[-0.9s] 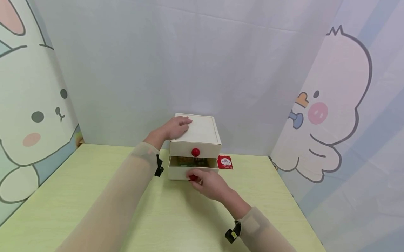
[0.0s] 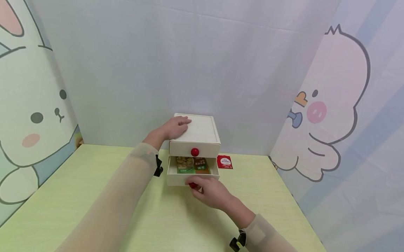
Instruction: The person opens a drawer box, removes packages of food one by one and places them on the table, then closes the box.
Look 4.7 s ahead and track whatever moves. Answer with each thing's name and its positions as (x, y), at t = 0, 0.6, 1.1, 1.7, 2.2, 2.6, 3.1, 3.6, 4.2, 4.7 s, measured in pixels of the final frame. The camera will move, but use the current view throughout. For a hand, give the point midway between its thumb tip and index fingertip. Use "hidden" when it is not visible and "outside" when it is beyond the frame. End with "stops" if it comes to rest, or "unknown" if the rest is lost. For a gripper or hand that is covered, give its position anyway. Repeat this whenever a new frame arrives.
white drawer with red knob: (193, 175) (193, 177) (194, 179) (193, 181) (193, 183) (193, 185) stops
right hand: (188, 190) (189, 194) (189, 198) (189, 205) (189, 211) (189, 215) (189, 220) (190, 221) (195, 213) (193, 185)

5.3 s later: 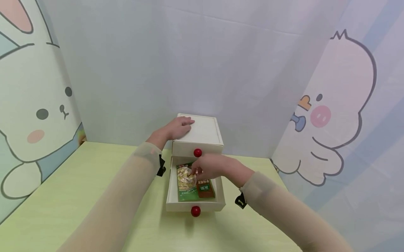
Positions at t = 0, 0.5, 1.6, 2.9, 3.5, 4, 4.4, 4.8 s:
green and brown food packet: (194, 182) (195, 182) (195, 179) (199, 175) (209, 172) (226, 167) (242, 164) (254, 165)
right hand: (193, 181) (192, 189) (192, 186) (204, 173) (216, 169) (235, 166) (252, 163) (262, 164)

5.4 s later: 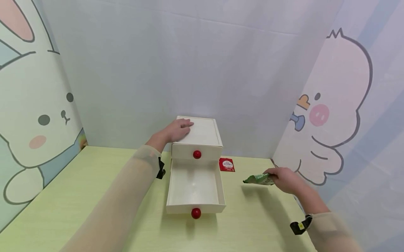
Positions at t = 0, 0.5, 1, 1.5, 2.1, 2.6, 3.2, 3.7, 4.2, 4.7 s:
green and brown food packet: (260, 180) (256, 185) (255, 187) (252, 182) (248, 174) (245, 170) stops
right hand: (269, 178) (267, 192) (258, 198) (254, 191) (250, 181) (248, 176) (248, 174) (248, 173) (241, 165) (228, 174)

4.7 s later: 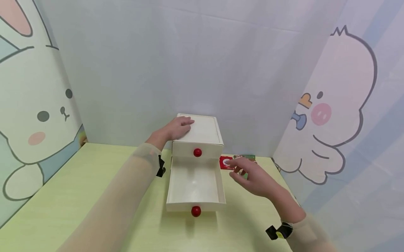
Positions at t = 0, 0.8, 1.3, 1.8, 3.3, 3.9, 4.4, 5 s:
white drawer with red knob: (196, 187) (196, 187) (196, 186) (196, 186) (195, 179) (194, 175) (194, 172) (194, 170)
right hand: (229, 173) (201, 218) (193, 223) (191, 221) (190, 204) (189, 196) (189, 189) (189, 182)

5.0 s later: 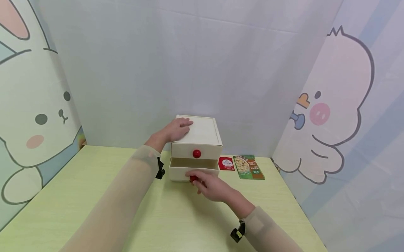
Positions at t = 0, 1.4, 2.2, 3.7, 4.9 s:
right hand: (189, 183) (190, 174) (190, 187) (188, 185) (190, 196)

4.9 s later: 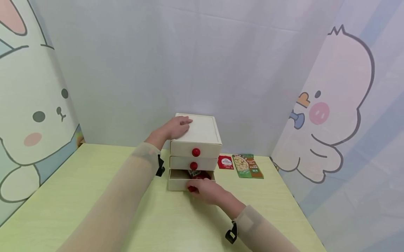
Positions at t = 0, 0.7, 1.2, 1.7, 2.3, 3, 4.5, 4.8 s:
white drawer with red knob: (192, 181) (192, 184) (191, 185) (192, 185) (192, 188) (192, 192) (191, 196) (192, 197)
right hand: (189, 195) (188, 201) (189, 201) (189, 202) (189, 210) (188, 219) (186, 229) (186, 231)

